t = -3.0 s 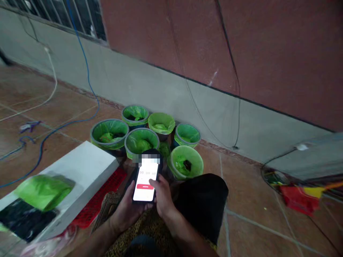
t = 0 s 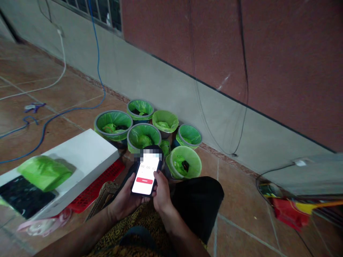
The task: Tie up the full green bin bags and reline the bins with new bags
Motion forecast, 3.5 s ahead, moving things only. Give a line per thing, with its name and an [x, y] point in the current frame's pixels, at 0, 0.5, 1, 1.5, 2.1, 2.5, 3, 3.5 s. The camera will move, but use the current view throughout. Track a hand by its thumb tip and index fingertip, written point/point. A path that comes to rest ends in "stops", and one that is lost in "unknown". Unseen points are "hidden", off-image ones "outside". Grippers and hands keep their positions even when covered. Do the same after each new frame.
black smartphone: [146, 174] [146, 174] [146, 175] [146, 175] [115, 161] [99, 159] [96, 157] [91, 159]
left hand: [138, 177]/[153, 178] [138, 176]/[152, 178] [139, 176]/[153, 177] [138, 176]/[152, 177] [106, 165]/[122, 163] [93, 162]/[109, 159] [91, 161]/[105, 158] [86, 166]/[97, 163]
right hand: [154, 173]/[151, 171] [153, 174]/[151, 172] [152, 175]/[150, 171] [151, 175]/[150, 171] [126, 158]/[124, 161] [112, 150]/[111, 159] [111, 149]/[108, 159] [114, 154]/[111, 159]

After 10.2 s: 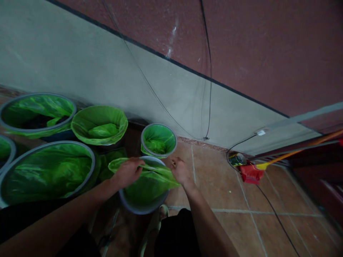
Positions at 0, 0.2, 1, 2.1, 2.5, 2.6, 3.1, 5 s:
filled green drawstring bin bag: [146, 182] [146, 183] [147, 180] [140, 181] [143, 182] [143, 183] [144, 185] [139, 189]
right hand: [171, 166]/[168, 161] [156, 171]/[154, 164] [158, 157]/[157, 159] [151, 149]/[149, 158] [160, 152]/[161, 149] [159, 167]/[159, 158] [156, 163]/[161, 171] [149, 163]/[150, 163]

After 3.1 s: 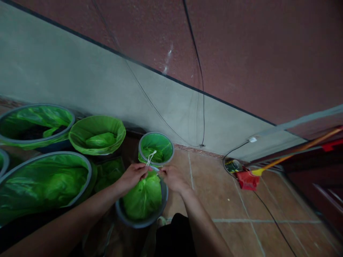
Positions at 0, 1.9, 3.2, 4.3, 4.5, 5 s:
left hand: [152, 167]/[152, 173] [148, 175]/[155, 173] [152, 171]/[151, 176] [154, 177]/[154, 176] [155, 177]/[154, 183] [150, 170]/[150, 171]
right hand: [155, 173]/[160, 181] [148, 173]/[149, 172] [162, 158]/[161, 168] [152, 165]/[156, 178] [156, 159]/[152, 171] [150, 173]/[148, 173]

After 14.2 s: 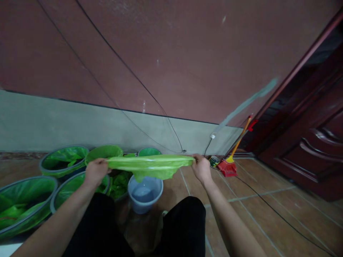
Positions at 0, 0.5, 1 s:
empty green bin bag: [151, 166] [154, 175] [156, 185]
left hand: [107, 160]/[110, 159] [110, 175]/[114, 172] [122, 183]/[122, 186]
right hand: [197, 160]/[192, 157] [186, 204]/[180, 197] [162, 216]/[158, 212]

